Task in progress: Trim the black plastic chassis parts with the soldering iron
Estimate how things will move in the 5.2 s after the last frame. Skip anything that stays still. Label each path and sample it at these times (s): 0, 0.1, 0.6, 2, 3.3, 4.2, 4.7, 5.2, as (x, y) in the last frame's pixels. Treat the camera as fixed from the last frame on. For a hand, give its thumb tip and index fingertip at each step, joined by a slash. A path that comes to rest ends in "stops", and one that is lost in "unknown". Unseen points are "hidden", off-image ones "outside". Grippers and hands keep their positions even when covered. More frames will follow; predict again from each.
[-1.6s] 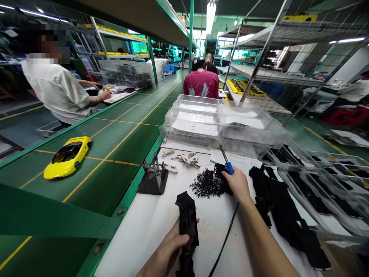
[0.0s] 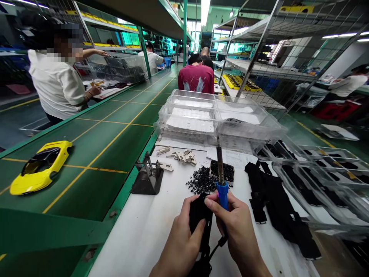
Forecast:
blue-handled soldering iron: (223, 192) (225, 193) (225, 200) (213, 199) (224, 197) (235, 215) stops
black plastic chassis: (201, 235) (201, 236) (201, 240) (196, 254) (188, 243) (170, 243) stops
left hand: (205, 216)/(202, 199) (206, 219)/(203, 201) (205, 226)/(204, 203) (199, 215)/(204, 208) (192, 242)/(194, 205) (154, 238)/(189, 226) (155, 236)/(188, 229) (154, 236)/(180, 225)
right hand: (207, 198)/(208, 199) (208, 199)/(207, 199) (207, 201)/(210, 206) (196, 207)/(208, 213) (219, 204)/(219, 215) (237, 223)/(245, 229) (236, 222)/(247, 229) (237, 221)/(245, 226)

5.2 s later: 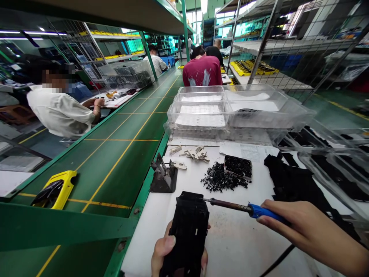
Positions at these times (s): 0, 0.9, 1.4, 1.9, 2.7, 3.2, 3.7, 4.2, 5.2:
blue-handled soldering iron: (255, 211) (253, 215) (196, 164) (189, 162) (273, 222) (274, 227) (261, 222) (245, 205) (239, 207)
black plastic chassis: (187, 239) (183, 243) (157, 257) (177, 252) (199, 246) (207, 239) (220, 236) (225, 236) (225, 244)
small beige plastic insert: hidden hidden hidden hidden (248, 223) (260, 235) (233, 214) (228, 203) (224, 207)
left hand: (173, 233)/(197, 223) (168, 236)/(200, 225) (137, 261)/(177, 234) unknown
right hand: (258, 219)/(268, 224) (256, 225)/(267, 228) (192, 171)/(194, 170) (186, 169)/(190, 168) (258, 217)/(259, 217) (262, 232)/(268, 235) (243, 221)/(248, 226) (234, 207)/(237, 215) (227, 211)/(230, 213)

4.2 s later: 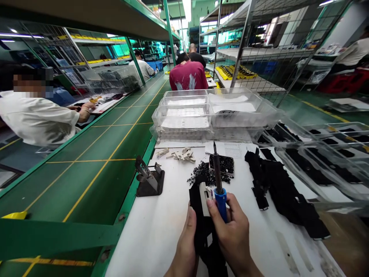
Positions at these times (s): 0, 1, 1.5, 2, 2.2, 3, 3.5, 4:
blue-handled soldering iron: (220, 199) (215, 201) (208, 205) (208, 207) (207, 213) (203, 208) (218, 201) (210, 212)
black plastic chassis: (203, 229) (203, 237) (198, 239) (194, 241) (193, 242) (192, 239) (194, 226) (188, 235)
small beige plastic insert: (205, 199) (202, 202) (193, 205) (194, 204) (193, 206) (191, 206) hidden hidden
left hand: (192, 207)/(204, 197) (190, 210)/(198, 195) (182, 219)/(188, 199) unknown
right hand: (210, 201)/(214, 209) (204, 206)/(207, 208) (197, 211)/(201, 210) (196, 209)/(199, 208) (197, 211)/(197, 211) (193, 210)/(199, 219) (199, 208)/(201, 206) (192, 220)/(196, 216)

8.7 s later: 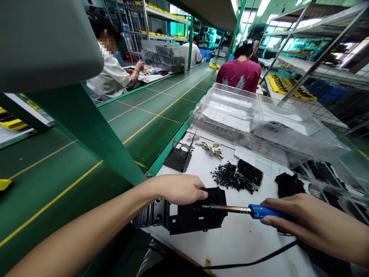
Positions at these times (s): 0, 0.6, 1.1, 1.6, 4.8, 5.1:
blue-handled soldering iron: hidden hidden (258, 214) (269, 211) (261, 240) (225, 171)
black plastic chassis: (285, 189) (285, 189) (285, 189) (285, 189) (201, 202) (186, 208)
left hand: (210, 196)/(196, 199) (208, 195)/(195, 204) (208, 197)/(195, 203) (204, 192)/(192, 198) (200, 190)/(205, 183) (183, 194)/(199, 199)

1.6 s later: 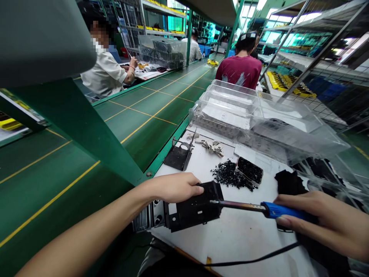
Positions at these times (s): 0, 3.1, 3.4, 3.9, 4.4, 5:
blue-handled soldering iron: (271, 210) (262, 238) (225, 169) (215, 165) (248, 176) (243, 189)
black plastic chassis: (193, 208) hidden hidden (47, 213) hidden hidden
black plastic chassis: (285, 185) (202, 201) (187, 208) (186, 209) (204, 200) (225, 210)
left hand: (206, 191)/(193, 197) (201, 189)/(206, 182) (183, 193)/(200, 198) (182, 190)/(201, 198) (201, 181)/(219, 196) (228, 194)/(225, 191)
right hand: (281, 216)/(278, 208) (236, 216)/(229, 224) (221, 170)/(218, 169) (212, 170)/(211, 170) (235, 173)/(235, 180) (233, 188)/(230, 189)

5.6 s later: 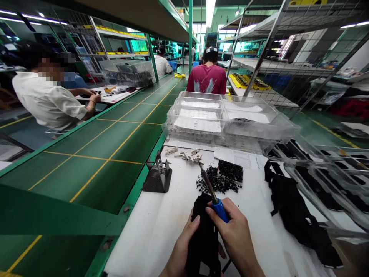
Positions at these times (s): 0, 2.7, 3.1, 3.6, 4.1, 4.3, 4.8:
blue-handled soldering iron: (219, 208) (208, 184) (203, 183) (205, 179) (202, 179) (201, 183) (197, 195)
black plastic chassis: (203, 237) (177, 228) (176, 238) (178, 235) (179, 231) (176, 234) (173, 240)
left hand: (199, 215)/(209, 212) (176, 201)/(173, 189) (169, 212)/(180, 211) (169, 210)/(182, 208) (171, 208)/(182, 206) (167, 211)/(178, 206) (165, 218)/(174, 209)
right hand: (210, 206)/(210, 210) (203, 187)/(202, 186) (201, 187)/(200, 189) (200, 183)/(200, 182) (199, 181)/(200, 183) (198, 188)/(197, 189) (195, 198)/(194, 198)

